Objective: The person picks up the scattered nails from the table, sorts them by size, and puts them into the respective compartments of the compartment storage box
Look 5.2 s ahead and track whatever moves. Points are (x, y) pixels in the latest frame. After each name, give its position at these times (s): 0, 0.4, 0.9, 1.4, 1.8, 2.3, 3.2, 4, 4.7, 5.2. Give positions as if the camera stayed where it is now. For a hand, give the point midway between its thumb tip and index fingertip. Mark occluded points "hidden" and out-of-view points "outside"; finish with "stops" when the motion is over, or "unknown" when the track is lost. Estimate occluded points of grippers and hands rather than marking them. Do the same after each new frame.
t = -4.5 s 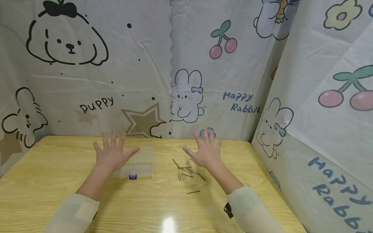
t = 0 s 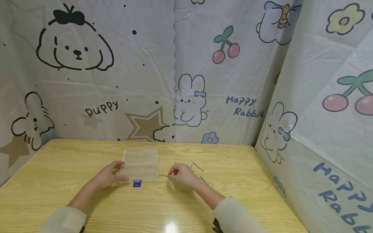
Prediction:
long dark metal nail: (164, 175) (155, 174) (144, 173) (136, 173) (131, 173) (130, 174) (131, 176) stops
right hand: (169, 175) (160, 173) (151, 173) (142, 172) (138, 172) (136, 173) (139, 168) (161, 164) (187, 164) (196, 167)

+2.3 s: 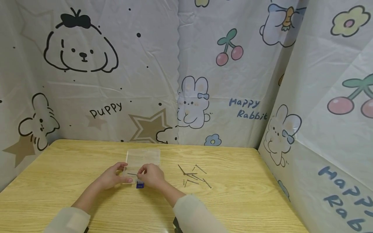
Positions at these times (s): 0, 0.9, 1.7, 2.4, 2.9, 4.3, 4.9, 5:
right hand: (139, 174) (141, 169) (164, 165) (190, 166) (199, 169) (205, 173) stops

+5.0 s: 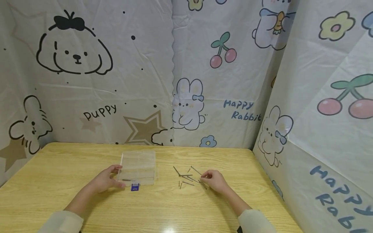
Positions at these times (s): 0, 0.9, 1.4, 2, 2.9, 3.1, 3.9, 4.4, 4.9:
long dark metal nail: (203, 185) (202, 185) (202, 185) (203, 185) (204, 184) (204, 184) (201, 181) (194, 179) (184, 178)
right hand: (200, 177) (204, 186) (205, 186) (206, 184) (206, 184) (206, 183) (205, 180) (197, 179) (187, 178)

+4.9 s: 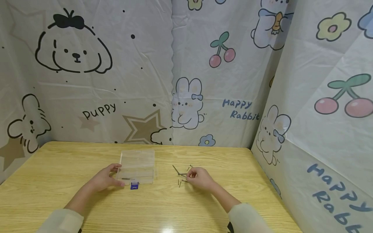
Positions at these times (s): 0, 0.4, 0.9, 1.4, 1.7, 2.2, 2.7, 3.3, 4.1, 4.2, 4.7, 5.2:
long dark metal nail: (183, 177) (174, 176) (161, 176) (149, 175) (141, 175) (134, 176) (127, 176) (127, 177) stops
right hand: (187, 177) (178, 176) (168, 176) (155, 175) (148, 175) (142, 176) (135, 175) (134, 175) (144, 171) (146, 170) (159, 170) (172, 172)

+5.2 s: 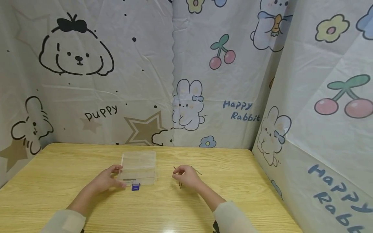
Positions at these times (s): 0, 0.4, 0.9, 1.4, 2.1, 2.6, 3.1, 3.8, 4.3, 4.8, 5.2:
long dark metal nail: (188, 183) (188, 183) (188, 183) (188, 183) (189, 184) (188, 182) (180, 178) (163, 176) (152, 175) (142, 175) (133, 175)
right hand: (173, 173) (181, 174) (190, 177) (192, 181) (192, 183) (192, 181) (185, 178) (169, 175) (158, 174) (149, 174) (141, 174)

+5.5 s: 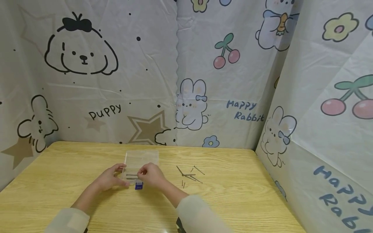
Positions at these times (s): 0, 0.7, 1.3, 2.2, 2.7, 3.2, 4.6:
right hand: (140, 174) (137, 176) (138, 176) (145, 172) (157, 173) (172, 173) (194, 179)

